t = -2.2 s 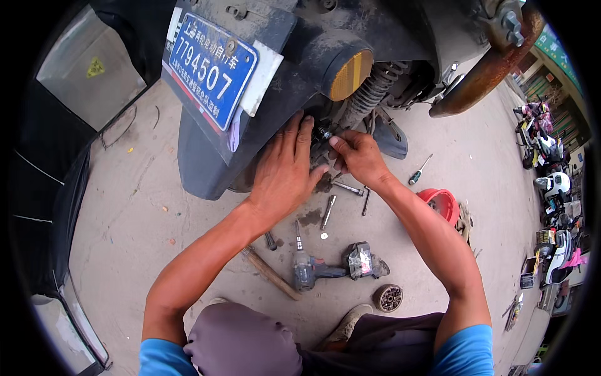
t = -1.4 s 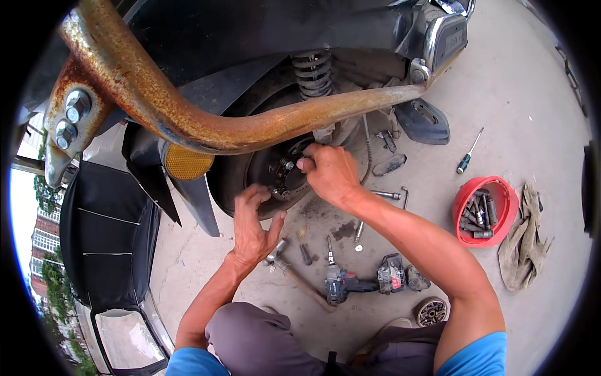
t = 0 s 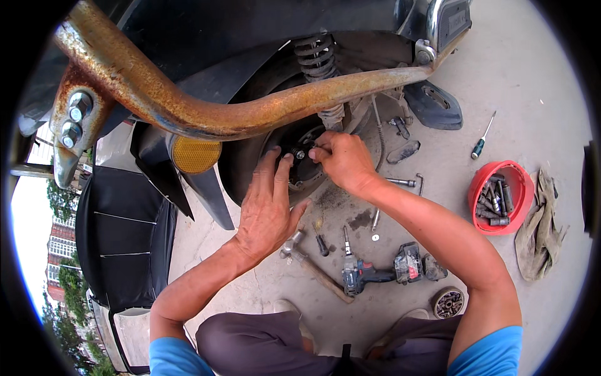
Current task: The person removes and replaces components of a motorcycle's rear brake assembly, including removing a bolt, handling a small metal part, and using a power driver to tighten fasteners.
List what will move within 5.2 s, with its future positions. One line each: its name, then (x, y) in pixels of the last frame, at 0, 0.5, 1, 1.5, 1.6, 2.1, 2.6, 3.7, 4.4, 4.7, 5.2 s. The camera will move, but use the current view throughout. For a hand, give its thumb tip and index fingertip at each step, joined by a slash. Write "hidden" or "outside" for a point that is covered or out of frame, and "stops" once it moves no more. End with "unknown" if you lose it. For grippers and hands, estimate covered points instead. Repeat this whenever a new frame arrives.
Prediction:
black brake caliper: (299, 158) (299, 153) (303, 151) (295, 157) (291, 163) (280, 173) (275, 176) (293, 161) (296, 155) (297, 153) (293, 165)
left hand: (304, 200)/(291, 156) (302, 167)/(291, 136) (304, 167)/(294, 135) (297, 166)/(290, 143) (294, 170)/(286, 147) (286, 175)/(276, 156) (278, 181)/(268, 159) (289, 165)/(289, 144) (303, 165)/(287, 135) (304, 164)/(288, 132) (303, 227)/(290, 191)
right hand: (316, 151)/(322, 151) (316, 151)/(327, 152) (334, 157)/(342, 158) (333, 153)/(337, 151) (334, 150)/(337, 148) (335, 146)/(335, 145) (337, 148)/(338, 148) (340, 148)/(338, 148) (335, 154)/(330, 154) (326, 154)/(326, 155) (315, 149)/(319, 153)

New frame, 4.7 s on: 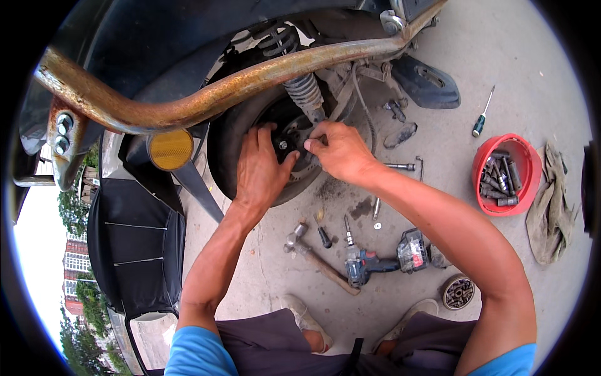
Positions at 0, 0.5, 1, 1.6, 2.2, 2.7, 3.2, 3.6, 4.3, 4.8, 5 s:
black brake caliper: (285, 145) (278, 156) stops
left hand: (293, 155)/(273, 125) (297, 218)/(278, 182) (263, 197)/(233, 188) (301, 209)/(280, 200) (309, 196)/(298, 186) (292, 198)/(282, 187) (285, 194)/(277, 182) (298, 204)/(292, 193) (305, 216)/(276, 203) (295, 218)/(267, 207) (295, 218)/(260, 209)
right hand: (313, 142)/(315, 144) (304, 139)/(309, 143) (307, 138)/(312, 140) (307, 140)/(315, 146) (315, 133)/(324, 138) (329, 127)/(330, 136) (335, 116)/(333, 125) (327, 123)/(326, 133) (362, 126)/(368, 127) (335, 159)/(340, 131) (318, 174)/(317, 131)

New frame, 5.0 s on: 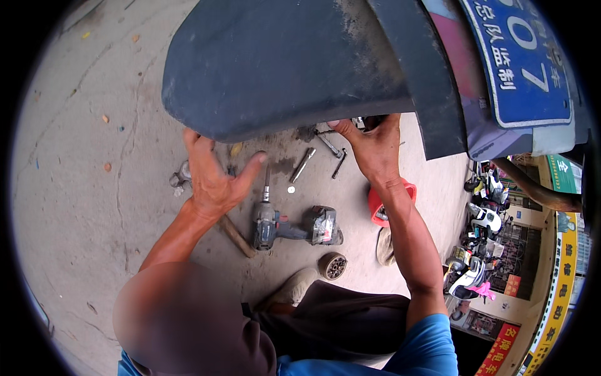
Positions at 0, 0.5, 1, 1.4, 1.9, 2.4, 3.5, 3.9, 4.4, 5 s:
small silver bolt: hidden hidden hidden hidden hidden hidden (351, 175) (350, 149) (370, 156) (345, 173)
small metal washer: hidden hidden hidden hidden hidden hidden hidden (341, 144) (333, 160) hidden
left hand: (257, 155)/(221, 118) (255, 140)/(230, 103) (240, 125)/(238, 110) (249, 134)/(233, 116) (240, 127)/(235, 111) (241, 128)/(234, 118) (347, 179)/(363, 167) (335, 155)/(345, 135) (330, 170)/(332, 156) (279, 192)/(281, 183)
right hand: (328, 127)/(363, 94) (335, 125)/(354, 105) (332, 124)/(352, 102) (331, 124)/(353, 102) (336, 127)/(362, 108) (336, 126)/(364, 107) (362, 181)/(352, 182) (364, 158)/(356, 154) (376, 166)/(369, 161) (348, 178)/(345, 175)

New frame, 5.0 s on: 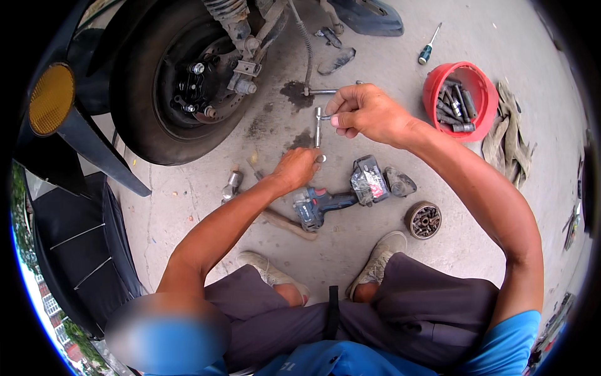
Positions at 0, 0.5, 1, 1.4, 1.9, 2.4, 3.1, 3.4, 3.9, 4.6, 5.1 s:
small silver bolt: (326, 118) (330, 115) (300, 108) (290, 109) (272, 102) (247, 69) (230, 61) (223, 71) (221, 70) (216, 66) (214, 65)
black brake caliper: (193, 87) (193, 87) (193, 87) (193, 87) (193, 87) (193, 87) (215, 86) (206, 90) stops
small metal washer: hidden hidden (289, 100) (285, 103) (275, 106) hidden hidden hidden hidden hidden hidden
flat silver washer: (321, 158) (309, 140) (289, 111) (284, 117) (266, 110) (196, 95) hidden hidden hidden hidden hidden
left hand: (317, 167)/(318, 158) (320, 167)/(321, 161) (283, 104)/(284, 103) (278, 109)/(280, 109) (262, 105)/(260, 103) (197, 97)/(200, 80) (210, 48)/(212, 43) (201, 54)/(201, 49) (201, 59)/(206, 54) (203, 54)/(204, 49) (204, 52)/(201, 49)
right hand: (333, 120)/(333, 118) (337, 117)/(338, 116) (312, 114)/(311, 110) (303, 116)/(302, 114) (278, 113)/(270, 96) (250, 79)/(253, 71) (233, 63)/(234, 58) (230, 75)/(228, 72) (230, 75)/(226, 72) (220, 65)/(217, 67) (221, 64)/(217, 67)

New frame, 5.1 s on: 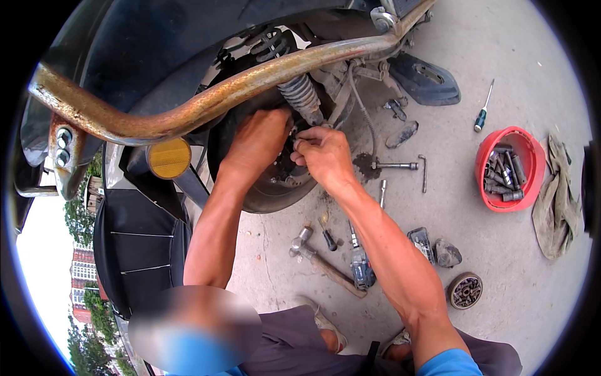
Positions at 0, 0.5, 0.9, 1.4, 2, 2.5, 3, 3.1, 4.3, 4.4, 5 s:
black brake caliper: (284, 160) (283, 160) (283, 161) (284, 160) (286, 151) stops
left hand: (286, 129)/(283, 125) (281, 133)/(287, 129) (284, 132)/(287, 126) (285, 133)/(288, 128) (292, 158)/(290, 133) (292, 156)/(287, 128) (289, 158)/(280, 132) (290, 158)/(281, 132) (291, 156)/(293, 131) (293, 155)/(295, 131) (290, 159)/(281, 134)
right hand: (300, 141)/(296, 141) (297, 143)/(294, 141) (302, 145)/(298, 144) (304, 147)/(312, 150) (302, 146)/(305, 158) (302, 148)/(310, 150) stops

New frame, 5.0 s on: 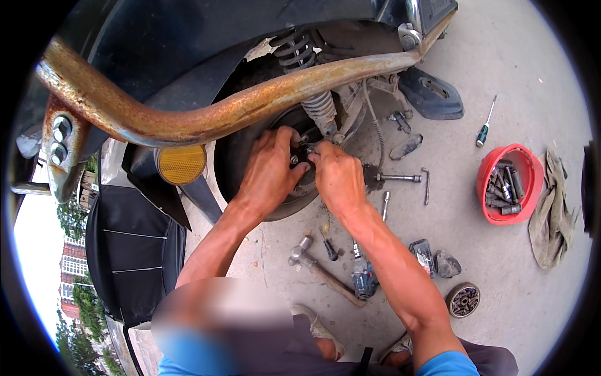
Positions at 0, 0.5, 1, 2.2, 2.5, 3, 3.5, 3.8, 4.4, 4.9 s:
black brake caliper: (299, 156) (301, 157) (310, 159) (302, 159) (294, 167) (304, 166) stops
left hand: (300, 166)/(293, 140) (300, 167)/(295, 144) (308, 174)/(300, 149) (300, 179)/(291, 149) (307, 235)/(287, 208) (280, 166)/(328, 166) (292, 169)/(330, 169) (285, 165)/(327, 169) (279, 175)/(319, 178) (279, 181)/(318, 182)
right hand: (316, 156)/(321, 156) (314, 154)/(317, 159) (321, 156)/(327, 158) (316, 160)/(320, 158) (317, 154)/(324, 156) (323, 153)/(331, 155) (324, 152)/(334, 156) (326, 146)/(329, 162) (327, 145)/(331, 162) (324, 147)/(333, 159)

